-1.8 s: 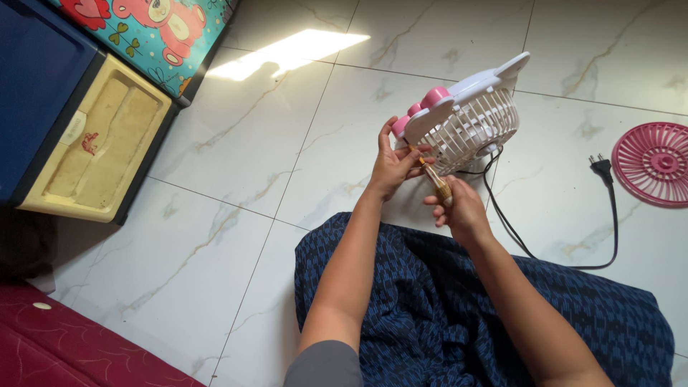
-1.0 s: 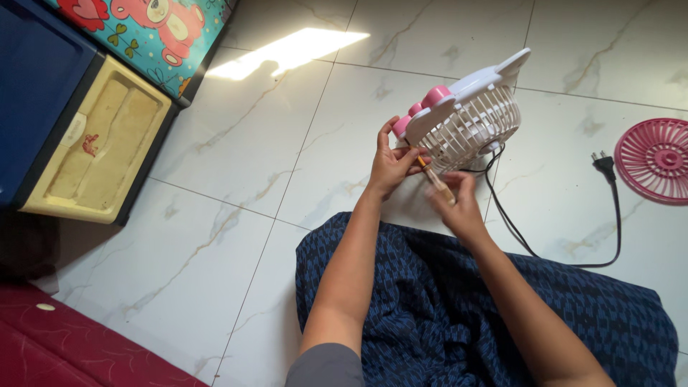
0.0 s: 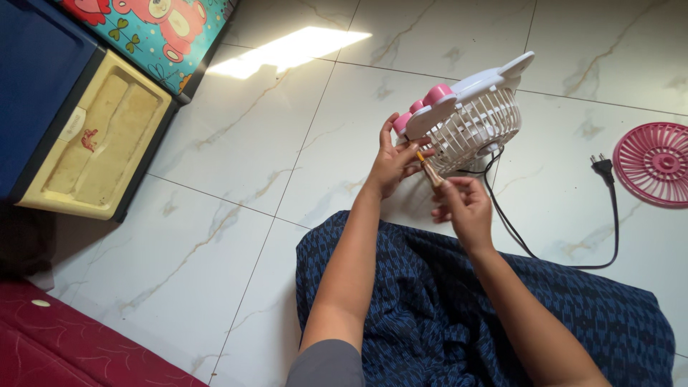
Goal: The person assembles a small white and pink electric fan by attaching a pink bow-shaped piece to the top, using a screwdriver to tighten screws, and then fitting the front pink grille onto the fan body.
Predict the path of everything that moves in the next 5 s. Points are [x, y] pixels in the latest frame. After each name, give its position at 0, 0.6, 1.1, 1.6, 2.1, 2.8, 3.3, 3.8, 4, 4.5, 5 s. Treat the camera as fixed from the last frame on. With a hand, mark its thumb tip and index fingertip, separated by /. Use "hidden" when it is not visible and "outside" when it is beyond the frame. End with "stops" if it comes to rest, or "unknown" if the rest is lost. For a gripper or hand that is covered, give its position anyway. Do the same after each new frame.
amber-handled screwdriver: [432, 174] [433, 173] [435, 177] [435, 178] [434, 178] [435, 178] [432, 180] [435, 182] [445, 187] [474, 179] [476, 179]
right hand: [443, 185]/[446, 181] [448, 183]/[446, 181] [436, 196]/[449, 183] [443, 194]/[454, 182] [453, 181]/[454, 178] [453, 182]/[446, 181] [448, 177]/[437, 177] [452, 182]/[441, 181] [463, 197]/[447, 196] [484, 193]/[467, 188] [483, 193]/[470, 192]

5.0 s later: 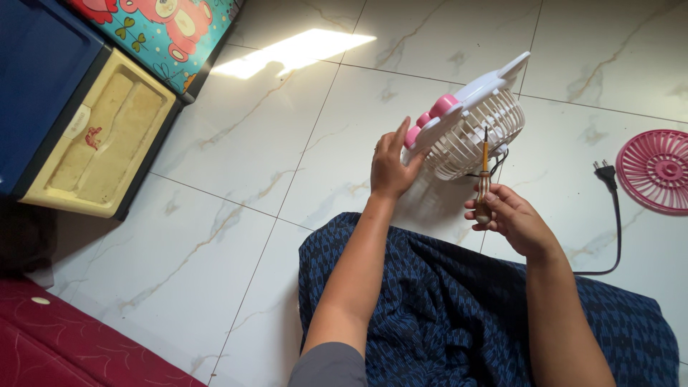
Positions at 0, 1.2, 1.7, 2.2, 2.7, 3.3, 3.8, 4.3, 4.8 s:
white cat-shaped electric fan with pink bow: [470, 125] [474, 149] [501, 154] [492, 157] [474, 158] [469, 159] [463, 155] [466, 158] [472, 152]
amber-handled screwdriver: [484, 181] [548, 183] [641, 157] [609, 178] [569, 209] [577, 170] [577, 179] [581, 193] [581, 193]
round pink fan grille: [661, 171] [661, 171] [661, 171] [661, 171] [661, 171] [661, 171] [661, 171] [676, 170] [672, 156]
left hand: [423, 152]/[406, 123] [489, 222]/[485, 193] [440, 183]/[408, 137] [435, 181]/[418, 163] [422, 178]/[405, 163] [421, 186]/[402, 169] [417, 185]/[399, 167] [418, 186]/[399, 165] [424, 178]/[402, 157]
right hand: [490, 195]/[478, 194] [501, 199]/[524, 188] [589, 166]/[612, 151] [560, 188]/[569, 182] [538, 243]/[559, 227] [557, 196]/[569, 191] [575, 191]/[590, 190] [617, 217]/[640, 188] outside

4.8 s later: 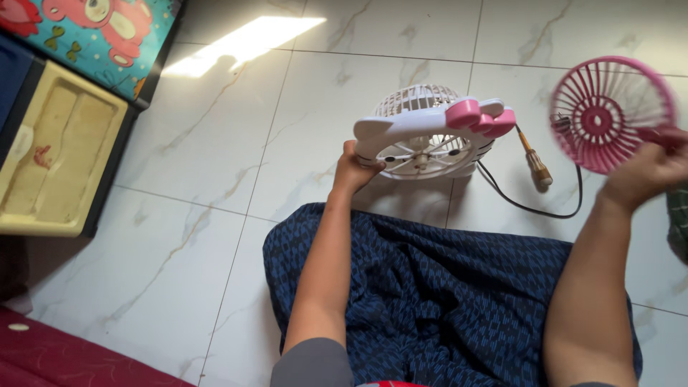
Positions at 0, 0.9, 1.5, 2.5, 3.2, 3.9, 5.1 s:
round pink fan grille: [611, 116] [425, 169] [429, 168] [428, 169] [427, 168] [430, 165] [425, 164]
left hand: [384, 165]/[360, 146] [385, 178]/[383, 168] [387, 168]/[393, 160] [394, 166]/[387, 148] [381, 176]/[380, 170] [386, 169]/[381, 166] [383, 162]/[357, 148]
right hand: [651, 141]/[655, 124] [465, 175]/[466, 160] [458, 171]/[479, 155] [477, 163]/[476, 156] [475, 163]/[476, 155] [475, 162]/[483, 160] [464, 168]/[494, 140]

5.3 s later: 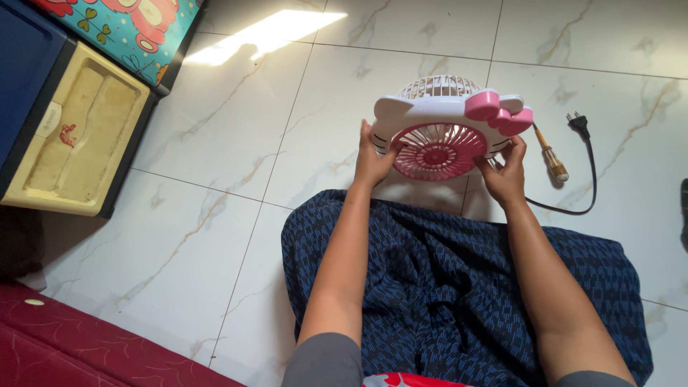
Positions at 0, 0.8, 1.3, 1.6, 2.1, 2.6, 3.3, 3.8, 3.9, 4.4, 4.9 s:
white cat-shaped electric fan with pink bow: [444, 123] [442, 152] stops
left hand: [401, 143]/[362, 118] [396, 139]/[378, 134] [417, 155]/[382, 138] [413, 150]/[384, 139] [397, 138]/[382, 136] [418, 158]/[383, 137] [418, 163]/[382, 137] [416, 166]/[378, 139] [416, 167]/[377, 138] [403, 153]/[374, 159] [393, 141]/[372, 156]
right hand: [474, 158]/[507, 133] [482, 156]/[507, 146] [466, 165]/[481, 140] [444, 177]/[446, 158] [459, 170]/[466, 150] [450, 173]/[453, 154] [451, 156]/[442, 155] [449, 152]/[440, 155] [449, 150]/[444, 153] [459, 159]/[465, 139] [464, 167]/[480, 146]

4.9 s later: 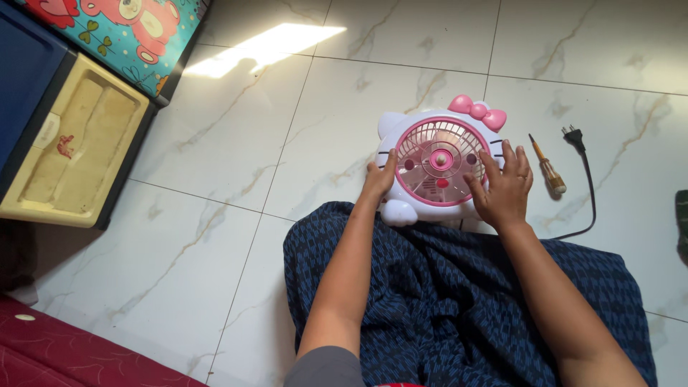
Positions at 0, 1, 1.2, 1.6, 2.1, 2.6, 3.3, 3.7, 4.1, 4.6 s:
left hand: [394, 150]/[373, 165] [406, 160]/[371, 165] [405, 161]/[371, 166] [405, 161]/[372, 165] [405, 159]/[371, 165] [404, 158]/[373, 165] [404, 159]/[372, 165] stops
right hand: [466, 176]/[481, 156] [468, 176]/[477, 175] [468, 175]/[480, 158] [462, 177]/[475, 155] [476, 171]/[485, 168] [462, 175]/[475, 154] [476, 171]/[484, 170] [463, 174]/[474, 154] stops

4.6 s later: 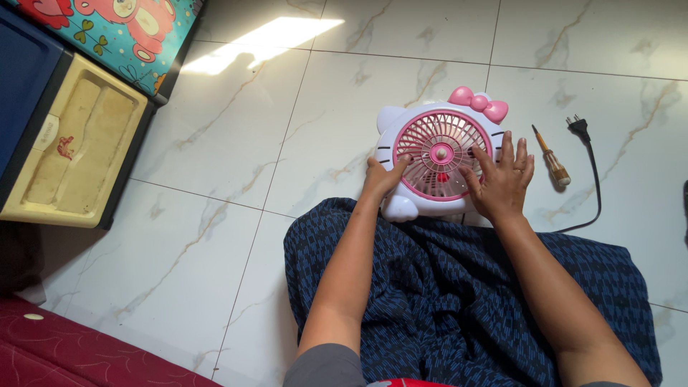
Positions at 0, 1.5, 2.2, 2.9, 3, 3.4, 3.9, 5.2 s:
white cat-shaped electric fan with pink bow: [442, 156] [442, 155] [452, 156] [451, 134] [450, 137] [451, 134] [451, 132] [430, 125]
left hand: [408, 158]/[372, 163] [410, 158]/[370, 161] [414, 157]/[388, 147] [412, 163]/[382, 120] [414, 159]/[385, 119] [413, 155]/[387, 117] [422, 153]/[377, 113] [416, 143]/[410, 105]
right hand: [461, 169]/[474, 148] [462, 166]/[476, 141] [484, 162]/[492, 153] [470, 168]/[515, 131] [468, 176]/[507, 135] [472, 167]/[510, 130] [474, 154]/[528, 126] [465, 175]/[468, 166]

